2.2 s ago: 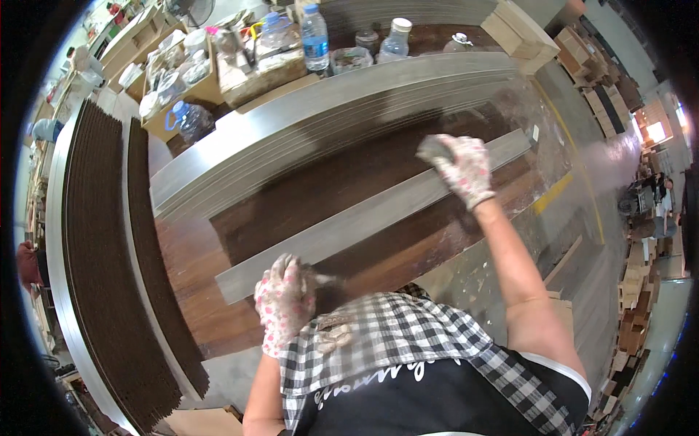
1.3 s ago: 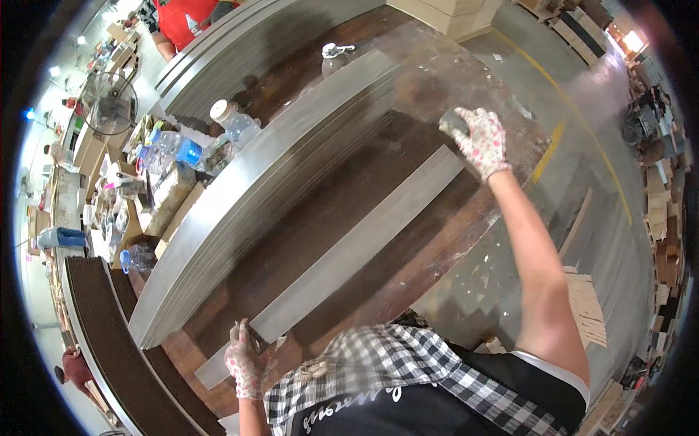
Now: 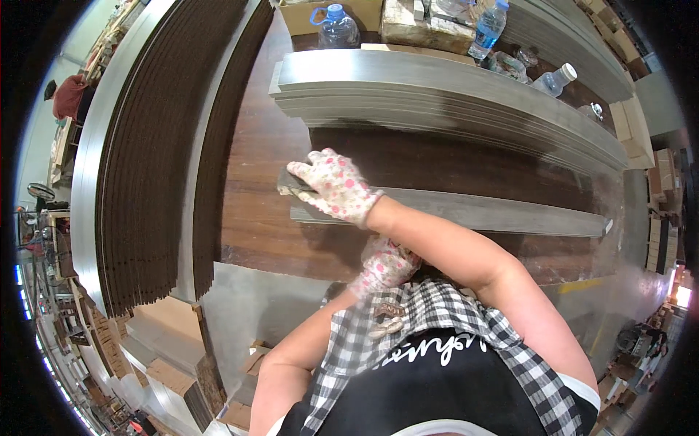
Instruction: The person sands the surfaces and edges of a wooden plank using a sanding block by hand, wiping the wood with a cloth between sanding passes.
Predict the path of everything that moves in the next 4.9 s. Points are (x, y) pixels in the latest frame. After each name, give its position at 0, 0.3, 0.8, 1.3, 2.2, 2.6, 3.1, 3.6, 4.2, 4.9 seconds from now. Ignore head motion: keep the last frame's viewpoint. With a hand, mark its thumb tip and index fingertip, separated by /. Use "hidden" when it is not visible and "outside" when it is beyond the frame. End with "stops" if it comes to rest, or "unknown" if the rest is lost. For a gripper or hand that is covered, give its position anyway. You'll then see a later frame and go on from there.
grey sanding block: (293, 182) (486, 189) (475, 216) (302, 217) (394, 216) (476, 212) (539, 225) (595, 226) (560, 206) (545, 200)
dirty crumpled cloth: (377, 251) (429, 252) (333, 232) (287, 199) (379, 194) (441, 215) (416, 218) (398, 224) (400, 226) (410, 204)
long grey wooden plank: (453, 209) (448, 211) (448, 211) (442, 204) (474, 210) (474, 210) (489, 211) (500, 212) (485, 215) (470, 216)
left hand: (418, 254)/(418, 235) (417, 246)/(424, 238) (326, 229)/(328, 210) (303, 185)/(304, 177) (369, 161)/(373, 137) (434, 213)/(443, 180) (408, 231)/(431, 189) (399, 234)/(414, 187) (387, 236)/(415, 187) (397, 200)/(403, 183)
right hand: (306, 191)/(302, 167) (495, 204)/(495, 177) (485, 231)/(490, 207) (328, 225)/(307, 212) (400, 232)/(415, 203) (474, 228)/(494, 209) (543, 231)/(556, 217) (593, 230)/(604, 223) (564, 207)/(562, 206) (545, 207)/(559, 194)

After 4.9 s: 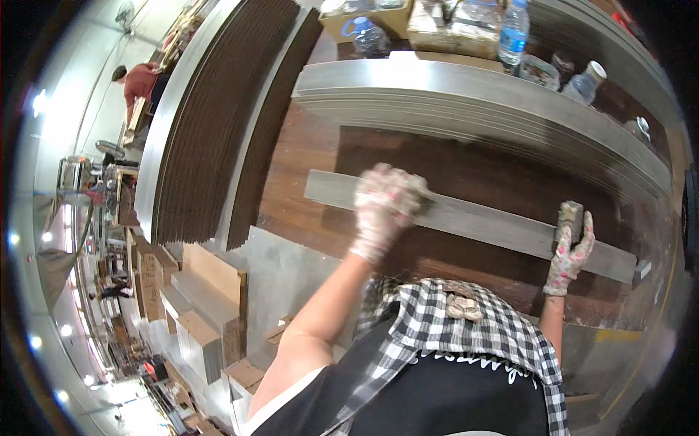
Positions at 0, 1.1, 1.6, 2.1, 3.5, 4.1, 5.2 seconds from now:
grey sanding block: (570, 219) (543, 203) (652, 256) (653, 279) (608, 220) (592, 211) (325, 165)
dirty crumpled cloth: (415, 201) (563, 229) (637, 247) (629, 271) (582, 239) (562, 245) (407, 237)
long grey wooden plank: (475, 221) (496, 223) (522, 231) (498, 216) (503, 226) (470, 219) (438, 211)
left hand: (404, 196)/(409, 180) (443, 192)/(449, 179) (436, 229)/(452, 190) (447, 229)/(473, 189) (460, 239)/(481, 196) (474, 241)/(492, 201) (421, 270)/(432, 243)
right hand: (569, 227)/(586, 214) (533, 210)/(564, 199) (648, 255)/(665, 260) (645, 279)/(663, 284) (595, 229)/(621, 219) (592, 223)/(604, 198) (334, 173)/(331, 151)

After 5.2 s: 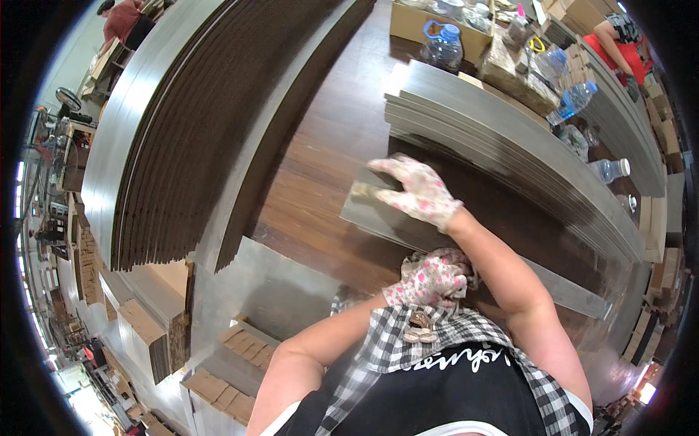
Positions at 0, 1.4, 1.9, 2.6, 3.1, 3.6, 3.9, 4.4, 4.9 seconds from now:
grey sanding block: (371, 184) (377, 198) (339, 181) (444, 217) (503, 241) (559, 266) (562, 274) (573, 285) (592, 308)
dirty crumpled cloth: (437, 272) (398, 271) (399, 270) (393, 258) (448, 272) (473, 277) (472, 280) (461, 275) (434, 255)
long grey wooden plank: (464, 249) (472, 254) (464, 248) (496, 255) (500, 264) (527, 274) (526, 276) (520, 273) (522, 264)
left hand: (447, 306)/(464, 283) (432, 289)/(438, 282) (437, 295)/(439, 295) (442, 282)/(450, 271) (461, 275)/(481, 238) (481, 277)/(502, 240) (478, 277)/(500, 242) (463, 278)/(488, 241) (459, 238)/(444, 216)
right hand: (385, 198)/(380, 167) (394, 210)/(396, 182) (344, 193)/(348, 167) (457, 232)/(466, 214) (507, 247)/(515, 241) (557, 274)/(560, 267) (572, 278)/(570, 274) (579, 287)/(579, 279) (590, 312)/(597, 302)

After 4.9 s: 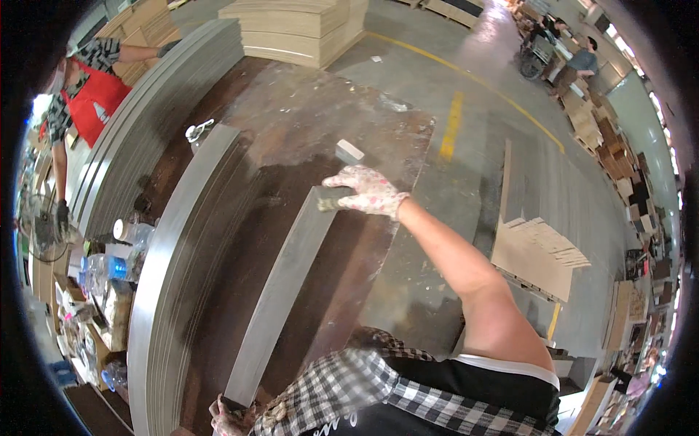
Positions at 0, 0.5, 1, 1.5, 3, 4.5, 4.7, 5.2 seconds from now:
grey sanding block: (333, 198) (305, 272) (275, 347) (269, 328) outside (338, 179) (240, 287) (251, 275)
dirty crumpled cloth: (245, 417) (247, 417) (253, 422) (239, 430) outside outside (243, 382) outside
long grey wooden plank: (284, 283) (270, 309) (265, 314) (239, 381) (230, 399) (240, 367) stops
left hand: (229, 401)/(219, 400) (249, 409)/(218, 395) (247, 411)/(217, 389) outside/(211, 418) outside outside (226, 385)/(214, 371) outside
right hand: (336, 207)/(327, 185) (315, 272)/(307, 243) (290, 337)/(271, 320) (278, 337)/(273, 314) outside (328, 189)/(337, 166) (243, 292)/(236, 266) (256, 279)/(249, 254)

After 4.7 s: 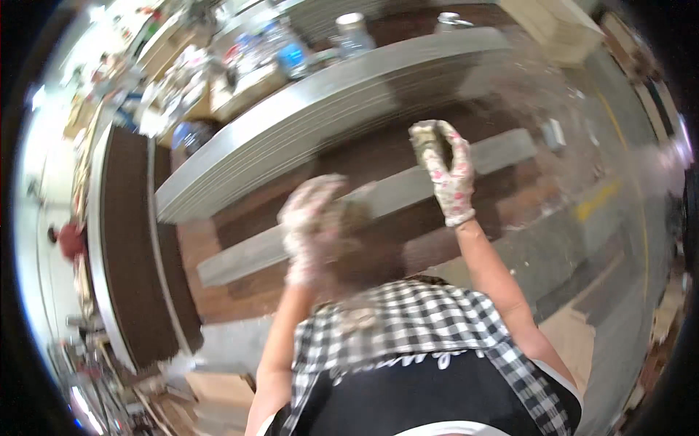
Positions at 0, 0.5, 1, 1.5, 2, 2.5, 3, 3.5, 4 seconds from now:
grey sanding block: (430, 143) (434, 147) (357, 169) (450, 129) (467, 120) (413, 155) (328, 170) (348, 168) (343, 176)
dirty crumpled cloth: (343, 223) (194, 294) (348, 206) (446, 180) (452, 171) (405, 216) (341, 223) (356, 217) (351, 225)
long grey wooden plank: (377, 199) (377, 199) (377, 199) (380, 184) (384, 180) (319, 129) (147, 214) (149, 232) (153, 224)
left hand: (321, 214)/(328, 192) (174, 269)/(174, 265) (315, 198)/(301, 172) (294, 224)/(281, 204) (300, 242)/(286, 204) (271, 247)/(245, 216) (193, 292)/(190, 278) (174, 259)/(157, 266) (171, 240)/(156, 245)
right hand: (429, 149)/(445, 125) (436, 153)/(449, 130) (345, 186)/(360, 150) (440, 136)/(462, 105) (459, 127)/(489, 105) (409, 176)/(442, 137) (338, 189)/(348, 139) (352, 182)/(363, 142) (345, 191)/(356, 151)

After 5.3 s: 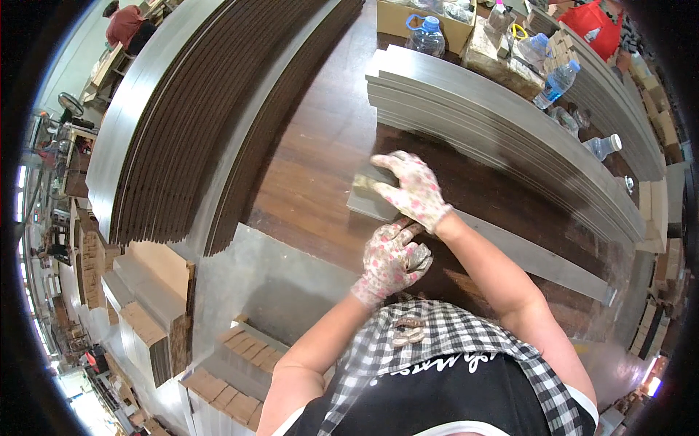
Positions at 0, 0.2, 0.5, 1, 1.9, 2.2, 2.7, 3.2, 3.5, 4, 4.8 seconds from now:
grey sanding block: (372, 182) (395, 189) (349, 164) (508, 223) (570, 251) (547, 245) (590, 265) (598, 305) (584, 292) (572, 282) (532, 267)
dirty crumpled cloth: (413, 255) (411, 259) (409, 256) (397, 259) (412, 247) (480, 253) (466, 260) (464, 256) (460, 254) (460, 253) (327, 202)
long grey wooden plank: (481, 234) (477, 236) (475, 237) (473, 235) (512, 249) (528, 257) (542, 265) (543, 266) (538, 261) (535, 258) (500, 247)
left hand: (424, 260)/(421, 252) (420, 260)/(416, 253) (418, 261)/(414, 253) (406, 259)/(405, 252) (419, 247)/(425, 220) (484, 262)/(496, 222) (470, 263)/(485, 224) (467, 259)/(484, 223) (463, 255)/(482, 221) (459, 253)/(485, 219) (346, 175)/(347, 155)
right hand: (378, 189)/(380, 164) (394, 196)/(394, 171) (352, 170)/(357, 148) (494, 231)/(501, 209) (559, 242)/(564, 241) (547, 251)/(551, 245) (590, 268)/(591, 266) (598, 307)/(604, 298) (576, 294)/(591, 292) (563, 286)/(579, 281) (519, 274)/(549, 267)

